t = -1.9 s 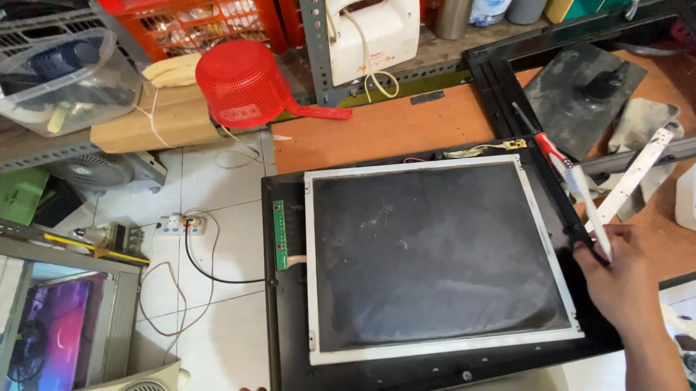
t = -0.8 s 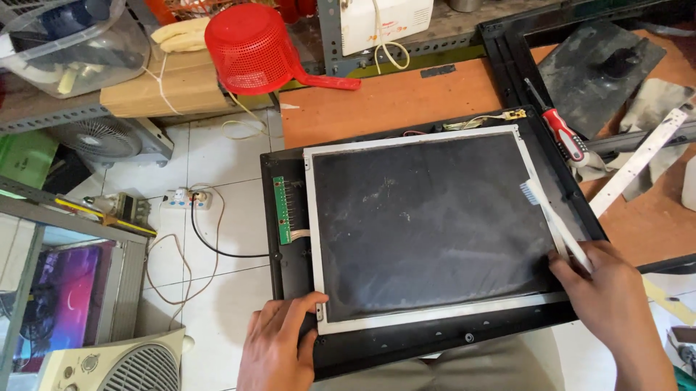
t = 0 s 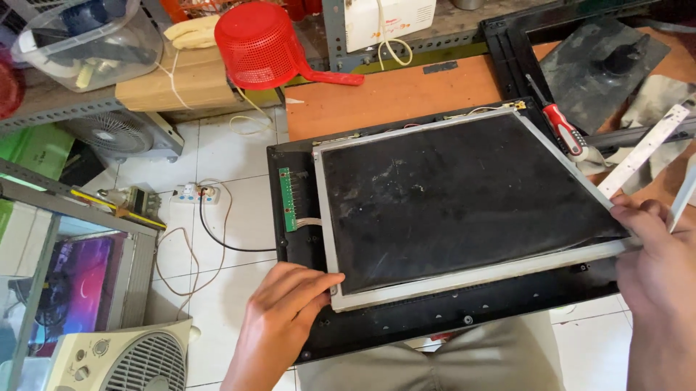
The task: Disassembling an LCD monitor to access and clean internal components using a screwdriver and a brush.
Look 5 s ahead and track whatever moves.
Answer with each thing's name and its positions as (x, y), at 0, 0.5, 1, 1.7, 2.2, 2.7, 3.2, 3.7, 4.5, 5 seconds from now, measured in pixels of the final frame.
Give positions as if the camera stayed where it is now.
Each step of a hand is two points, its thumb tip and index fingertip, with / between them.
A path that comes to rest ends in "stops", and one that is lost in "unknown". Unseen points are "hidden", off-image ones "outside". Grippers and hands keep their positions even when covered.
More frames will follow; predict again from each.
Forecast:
white toothbrush: (684, 195) (659, 172) (644, 173) (595, 191) (634, 185) (615, 191) (647, 181) (676, 149) (669, 160) outside
silver-framed LCD panel: (451, 199) (447, 209) (463, 216) (448, 222) (453, 220) (450, 219) (453, 225) (466, 212) (463, 210) (466, 204)
left hand: (325, 296)/(340, 277) (327, 318)/(343, 315) (313, 324)/(309, 314) (341, 301)/(348, 280) (330, 304)/(349, 281) (347, 284)/(343, 276) (353, 270)/(351, 271) (344, 299)/(355, 253) (348, 289)/(384, 276) (348, 279)/(377, 268)
right hand: (616, 211)/(648, 239) (592, 215)/(643, 239) (596, 217)/(624, 227) (590, 214)/(616, 249) (586, 215)/(626, 249) (579, 217)/(625, 251) (592, 210)/(641, 243) (626, 197)/(662, 230) (618, 204)/(630, 225) (666, 278)/(668, 278)

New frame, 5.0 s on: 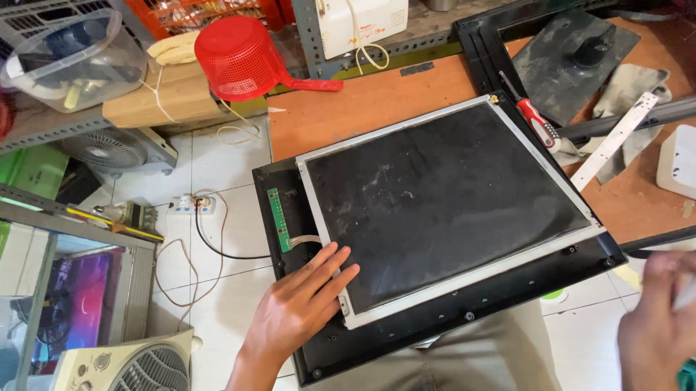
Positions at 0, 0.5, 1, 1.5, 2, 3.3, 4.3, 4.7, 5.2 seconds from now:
white toothbrush: (685, 295) (508, 377) (547, 378) (572, 369) (582, 360) hidden (627, 343) (620, 334) (616, 332)
silver-framed LCD panel: (437, 204) (443, 203) (447, 174) (435, 177) (421, 176) (418, 151) (436, 147) (446, 141) (453, 137)
black monitor back casing: (427, 228) (426, 227) (447, 259) (465, 268) (462, 267) hidden (461, 252) (460, 245) (453, 244)
left hand: (329, 282)/(355, 270) (319, 275)/(351, 262) (314, 251)/(338, 226) (345, 254)/(349, 229) (345, 253)/(345, 226) (350, 236)/(339, 203) (308, 214)/(319, 194) (292, 211)/(318, 193) (279, 209)/(314, 187)
right hand: (639, 264)/(641, 264) (507, 311)/(526, 324) (529, 290)/(560, 315) (554, 282)/(592, 320) (552, 282)/(586, 318) unknown

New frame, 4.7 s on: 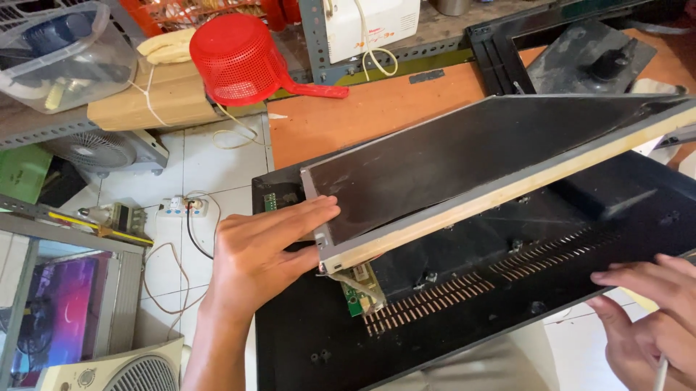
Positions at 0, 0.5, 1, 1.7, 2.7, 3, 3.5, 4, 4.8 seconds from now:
white toothbrush: (661, 375) (656, 371) (679, 358) hidden hidden hidden hidden hidden (679, 327)
silver-framed LCD panel: (478, 160) (484, 154) (483, 148) (481, 154) (486, 134) (483, 130) (483, 131) (486, 132) (490, 105)
black monitor back casing: (478, 266) (471, 265) (476, 249) (484, 259) (482, 235) (480, 231) (480, 231) (481, 227) (469, 206)
left hand: (300, 232)/(332, 215) (286, 230)/(327, 208) (291, 227)/(327, 201) (313, 230)/(338, 211) (307, 216)/(333, 193) (294, 214)/(327, 189) (297, 217)/(327, 191) (305, 217)/(330, 190) (315, 186)/(323, 159)
right hand: (595, 289)/(611, 309) (582, 297)/(602, 318) (596, 283)/(609, 282) (607, 292)/(608, 274) (611, 270)/(613, 250) (614, 263)/(615, 244) (613, 260)/(613, 244) (614, 257)/(613, 248) (608, 215)/(617, 206)

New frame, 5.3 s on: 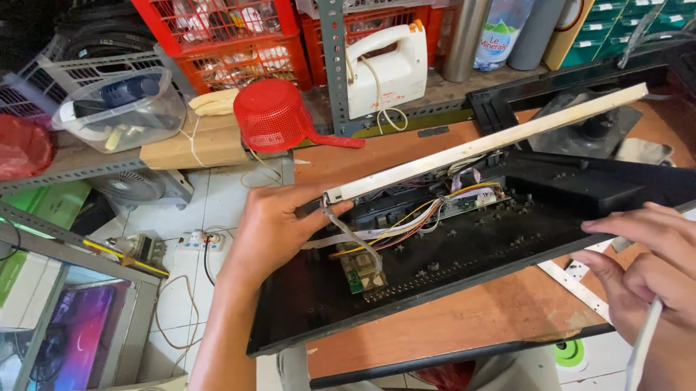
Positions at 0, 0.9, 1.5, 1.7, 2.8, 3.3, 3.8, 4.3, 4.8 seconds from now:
white toothbrush: (642, 348) (642, 387) outside outside outside stops
silver-framed LCD panel: (484, 144) (481, 209) (464, 258) (464, 256) (454, 257) stops
black monitor back casing: (462, 230) (478, 287) (472, 289) (471, 287) (459, 289) (461, 289) stops
left hand: (342, 207)/(334, 194) (351, 279)/(358, 252) (368, 335)/(369, 319) (374, 344)/(373, 322) (363, 335)/(371, 326) (357, 341)/(370, 325) (359, 344)/(369, 323) (357, 347)/(364, 352) (356, 360)/(362, 363)
right hand: (577, 254)/(649, 302) (580, 326)/(623, 369) (558, 370)/outside (557, 376)/outside (546, 374)/outside stops

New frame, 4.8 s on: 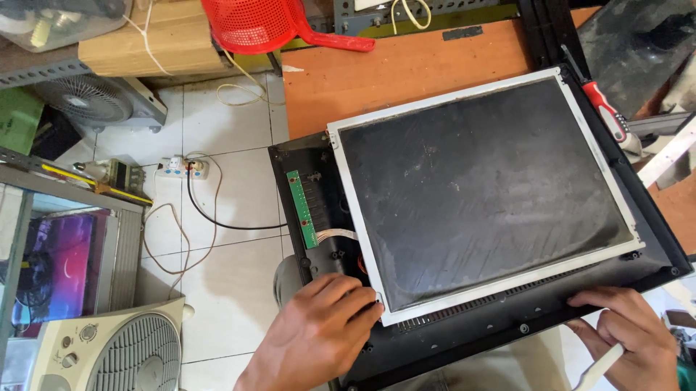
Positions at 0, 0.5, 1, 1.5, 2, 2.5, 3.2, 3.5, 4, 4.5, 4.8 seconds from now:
white toothbrush: (598, 369) (613, 365) (619, 289) (653, 264) (499, 240) (433, 219) (440, 228) stops
red and white screwdriver: (597, 98) (597, 98) (597, 98) (597, 98) (597, 98) (597, 98) (597, 98) (597, 98) (598, 96) outside (594, 117)
black monitor back casing: (471, 224) (469, 225) (477, 222) (480, 222) (480, 222) (480, 222) (463, 221) (455, 221) (466, 223) (476, 223) (475, 225)
left hand: (368, 309)/(373, 311) (298, 246)/(306, 238) (314, 274)/(298, 259) (315, 281)/(303, 272) (409, 318)/(407, 311) (389, 300)/(383, 288) (294, 223)/(282, 206) (299, 220)/(278, 204) (305, 223)/(291, 211) (306, 225)/(294, 211) (284, 222)/(279, 200)
right hand: (569, 319)/(620, 350) (575, 325)/(621, 345) (600, 273)/(588, 275) (621, 269)/(612, 271) (506, 273)/(528, 281) (447, 263)/(454, 242) outside (639, 128)/(653, 125) (610, 111)/(624, 114) outside (679, 87)/(664, 106)

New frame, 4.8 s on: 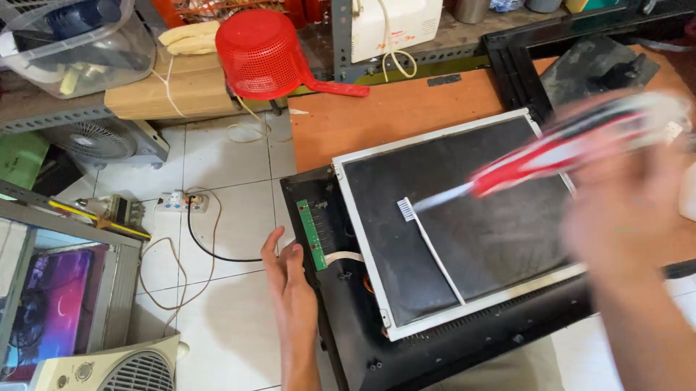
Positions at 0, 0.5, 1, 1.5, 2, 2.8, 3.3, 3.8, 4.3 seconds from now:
red and white screwdriver: (549, 155) (331, 200) (323, 199) (283, 208) (280, 208) (289, 201) (279, 211) (290, 203) (289, 203)
left hand: (292, 250)/(286, 231) (295, 254)/(308, 232) (301, 257)/(293, 238) (299, 257)/(294, 240) (299, 258)/(296, 246) (299, 260)/(296, 247) (301, 260)/(296, 246) (300, 259)/(296, 244) (310, 261)/(305, 246)
right hand: (609, 132)/(600, 146) (321, 206)/(336, 187) (313, 202)/(328, 192) (278, 217)/(255, 185) (275, 215)/(267, 182) (276, 198)/(272, 165) (273, 209)/(259, 178) (265, 219)/(267, 177) (285, 200)/(268, 167)

